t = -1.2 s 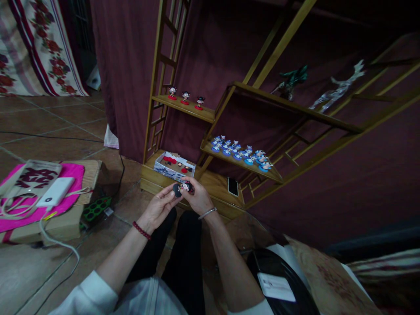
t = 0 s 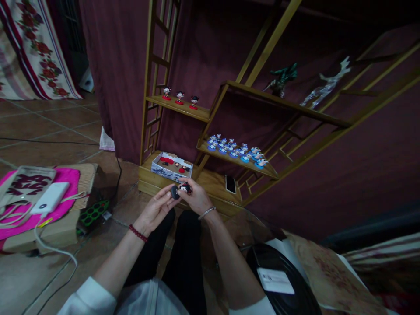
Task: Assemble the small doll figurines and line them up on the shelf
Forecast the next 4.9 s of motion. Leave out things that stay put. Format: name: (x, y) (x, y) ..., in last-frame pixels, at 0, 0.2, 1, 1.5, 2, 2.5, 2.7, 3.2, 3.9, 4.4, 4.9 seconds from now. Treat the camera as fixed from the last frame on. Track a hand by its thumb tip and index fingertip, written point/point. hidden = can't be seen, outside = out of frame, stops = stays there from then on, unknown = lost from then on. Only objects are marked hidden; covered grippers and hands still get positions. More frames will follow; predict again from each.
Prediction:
small doll with dark round base: (180, 190) (180, 189) (179, 189) (178, 189) (178, 190) (178, 183) (177, 182) (178, 175) (181, 151) (186, 140) (190, 132)
left hand: (172, 194)/(174, 186) (172, 193)/(174, 185) (171, 194)/(175, 186) (172, 195)/(174, 187) (171, 196)/(173, 187) (170, 190)/(173, 182) (171, 187)/(173, 180) (172, 180)/(174, 174) (176, 156)/(178, 149) (182, 145)/(182, 139) (186, 136)/(185, 130)
right hand: (180, 191)/(178, 180) (180, 191)/(178, 181) (179, 191)/(175, 181) (177, 192)/(174, 183) (178, 192)/(173, 183) (176, 187)/(175, 175) (176, 185)/(174, 174) (177, 179)/(174, 168) (182, 154)/(183, 144) (182, 148)/(183, 141) (185, 139)/(187, 131)

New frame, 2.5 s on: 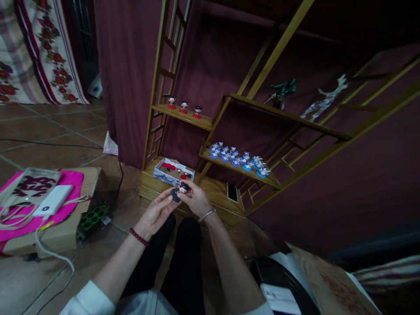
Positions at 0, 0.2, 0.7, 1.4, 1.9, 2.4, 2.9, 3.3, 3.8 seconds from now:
small doll with dark round base: (180, 191) (180, 189) (181, 183) (185, 159) (190, 149) (194, 140) (192, 127) (193, 114) (196, 109)
left hand: (173, 197)/(175, 189) (174, 194)/(176, 187) (175, 187)/(177, 181) (180, 163)/(181, 157) (186, 153)/(186, 147) (190, 144)/(189, 139) (187, 132)/(186, 127) (187, 122)/(189, 115) (187, 118)/(190, 112)
right hand: (178, 194)/(178, 182) (179, 192)/(177, 181) (179, 186)/(177, 176) (186, 162)/(187, 152) (186, 156)/(187, 149) (189, 148)/(191, 140) (187, 134)/(190, 128) (188, 123)/(192, 116) (191, 117)/(195, 109)

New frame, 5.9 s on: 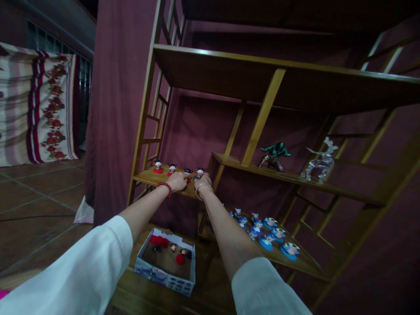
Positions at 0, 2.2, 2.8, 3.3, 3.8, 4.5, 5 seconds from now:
small doll with dark round base: (200, 173) (191, 173) stops
black-hatted doll with red base: (188, 175) (187, 179) (186, 179) (186, 178) (188, 178) (200, 176) (199, 176)
left hand: (187, 180)/(191, 179) (182, 185)/(188, 182) (175, 182)/(184, 182) (174, 182)/(183, 181) (175, 182)/(183, 181) (188, 184)/(188, 180) (191, 185)/(190, 183)
right hand: (196, 180)/(200, 175) (190, 180)/(192, 175) (194, 185)/(193, 177) (182, 183)/(185, 176) (185, 184)/(189, 180) (199, 182)/(203, 178) unknown

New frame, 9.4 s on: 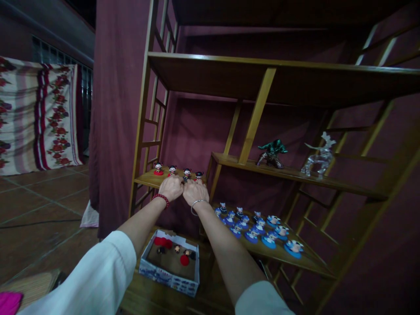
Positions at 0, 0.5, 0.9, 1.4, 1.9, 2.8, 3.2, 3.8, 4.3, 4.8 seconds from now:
left hand: (181, 184)/(183, 185) (172, 181)/(173, 180) (182, 181)/(178, 180) (179, 180)/(176, 181) (179, 180)/(177, 179) (179, 181)/(177, 180) (179, 181)/(176, 180) (176, 180)/(175, 179) (173, 190)/(173, 185) (167, 199)/(171, 185)
right hand: (186, 185)/(187, 186) (186, 184)/(186, 186) (186, 185)/(185, 184) (186, 185)/(185, 183) (184, 183)/(183, 178) (183, 183)/(182, 179) (184, 183)/(182, 179) (186, 183)/(186, 182) (185, 199)/(184, 188) (184, 205)/(186, 189)

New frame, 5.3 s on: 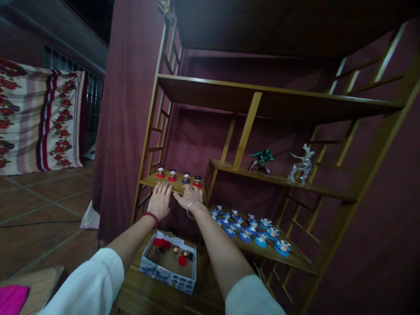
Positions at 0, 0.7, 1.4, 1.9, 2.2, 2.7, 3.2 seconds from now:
left hand: (168, 204)/(173, 187) (169, 202)/(174, 186) (169, 201)/(173, 186) (169, 202)/(172, 186) (167, 208)/(170, 187) (168, 248)/(172, 240) (169, 288)/(173, 276)
right hand: (176, 194)/(184, 188) (174, 193)/(184, 187) (173, 194)/(184, 187) (175, 194)/(183, 188) (178, 209)/(182, 192) (172, 253)/(172, 240) (174, 294)/(172, 282)

